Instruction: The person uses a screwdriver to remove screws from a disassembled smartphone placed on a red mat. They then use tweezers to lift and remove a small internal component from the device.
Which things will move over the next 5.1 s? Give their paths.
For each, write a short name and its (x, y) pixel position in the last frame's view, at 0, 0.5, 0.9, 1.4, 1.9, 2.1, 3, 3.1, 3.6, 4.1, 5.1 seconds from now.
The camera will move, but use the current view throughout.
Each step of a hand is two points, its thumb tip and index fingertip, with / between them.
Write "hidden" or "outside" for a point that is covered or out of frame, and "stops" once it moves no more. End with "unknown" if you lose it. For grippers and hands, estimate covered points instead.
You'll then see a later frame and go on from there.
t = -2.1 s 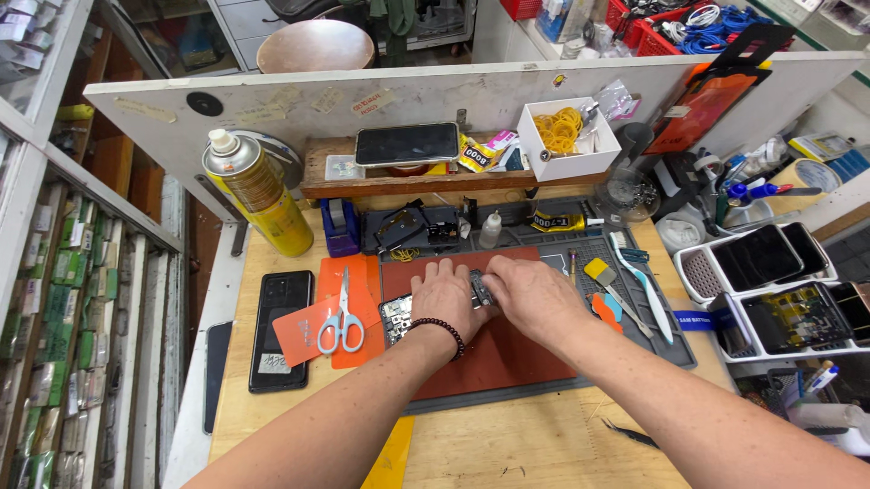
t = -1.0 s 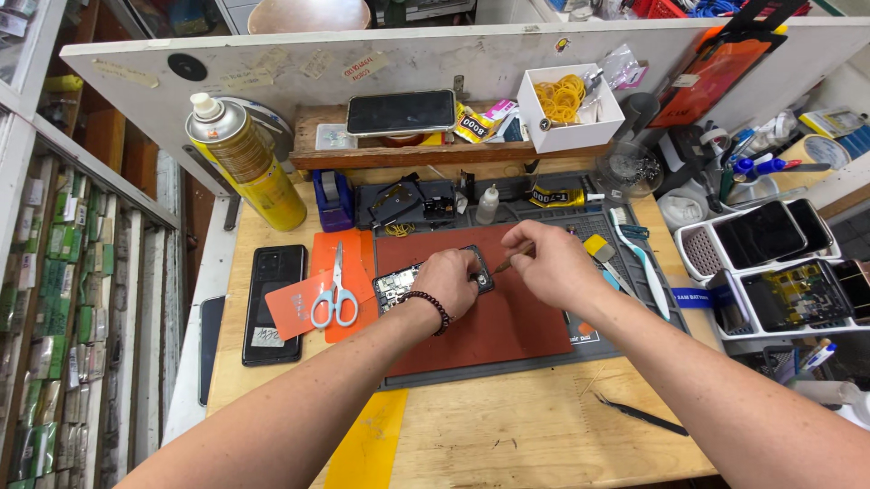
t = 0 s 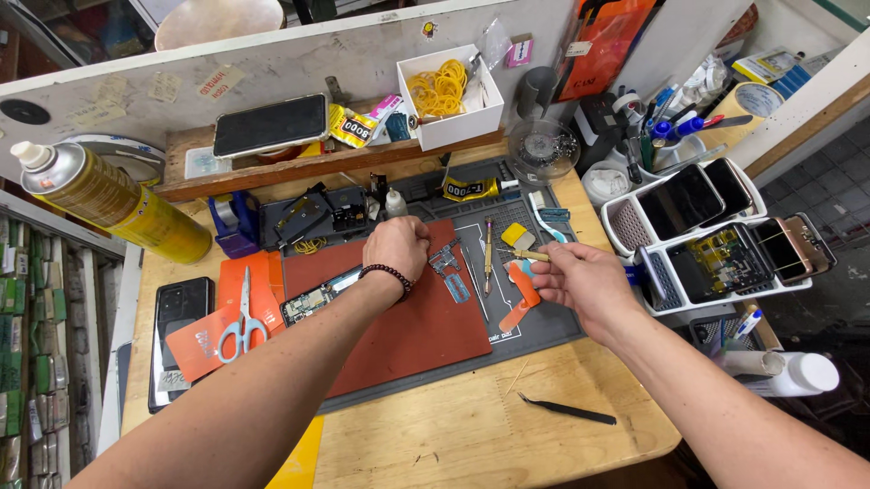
gold-handled screwdriver: (530, 254) (487, 266) hidden hidden hidden hidden (491, 258) stops
silver tweezers: (474, 283) (474, 283) (474, 283) (479, 279) (477, 255) (476, 250) (429, 269) (416, 270) (399, 283) (400, 286) (409, 293)
left hand: (423, 242)/(428, 236) (417, 237)/(420, 232) (346, 248)/(351, 237) (382, 306)/(363, 267) (384, 306)/(363, 265) (383, 306)/(363, 265) (391, 299)/(373, 254) (390, 299)/(374, 252) (393, 295)/(376, 245) (394, 302)/(376, 250) (395, 303)/(376, 249)
right hand: (551, 245)/(539, 254) (504, 271)/(508, 273) (497, 268)/(506, 266) (471, 269)/(484, 271) (482, 260)/(488, 264) (480, 258)/(487, 256) (418, 271)/(429, 270) (411, 272)/(417, 269) (402, 290)/(409, 286) (402, 292)/(414, 288) (412, 299)/(416, 305)

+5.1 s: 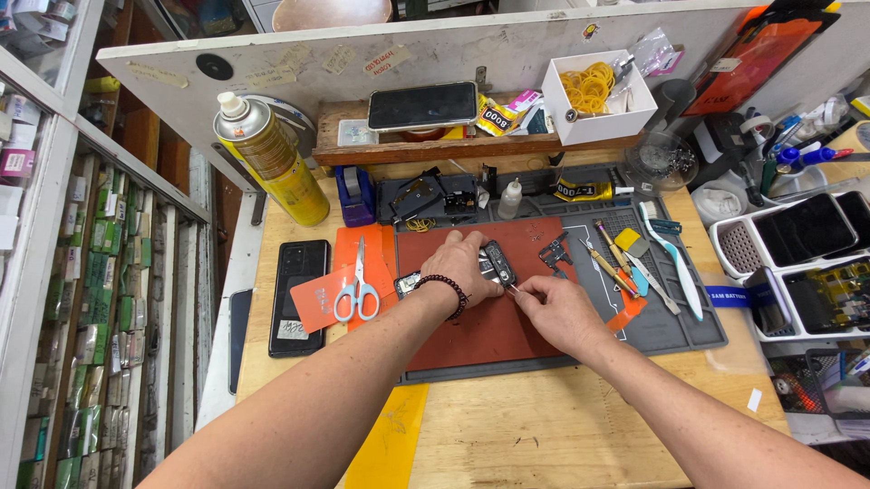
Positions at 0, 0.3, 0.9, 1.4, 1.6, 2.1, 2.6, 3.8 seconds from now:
disassembled smartphone: (455, 276) (456, 276) (456, 276) (455, 274) (455, 275) (455, 275) (456, 277) (468, 294)
silver tweezers: (517, 289) (517, 289) (519, 290) (519, 286) (517, 288) (530, 273) (529, 252) (535, 271)
left hand: (500, 296)/(483, 243) (502, 297)/(483, 244) (499, 297)/(482, 244) (499, 297)/(482, 244) (499, 296)/(481, 245) (497, 298)/(478, 245) (491, 303)/(466, 252) (502, 293)/(470, 236)
right hand: (517, 296)/(516, 302) (514, 295)/(519, 298) (520, 290)/(522, 295) (519, 288)/(522, 293) (517, 292)/(523, 289) (528, 276)/(533, 276) (531, 254)/(527, 263) (535, 272)/(528, 273)

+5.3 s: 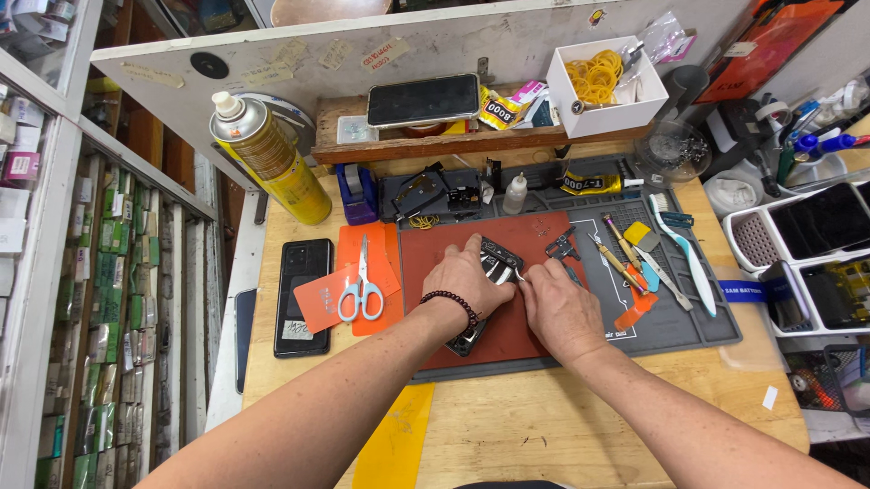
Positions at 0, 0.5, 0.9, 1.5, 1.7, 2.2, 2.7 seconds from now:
disassembled smartphone: (480, 295) (462, 271) (459, 270) (450, 270) (449, 269) (459, 272) (466, 274)
silver tweezers: (521, 277) (537, 271) (518, 252) (538, 259) (544, 262) (561, 268) (588, 277)
small black phone component: (502, 254) (502, 254) (502, 254) (487, 254) (482, 254) (484, 249) (487, 242)
left hand: (510, 292)/(470, 235) (492, 292)/(486, 226) (491, 296)/(478, 241) (492, 279)/(472, 245) (492, 291)/(468, 256) (482, 279)/(477, 270) (477, 225)/(480, 225)
right hand: (522, 285)/(531, 284) (531, 276)/(539, 270) (504, 273)/(521, 261) (499, 277)/(497, 259) (507, 264)/(505, 252) (552, 280)/(557, 268) (576, 293)/(588, 285)

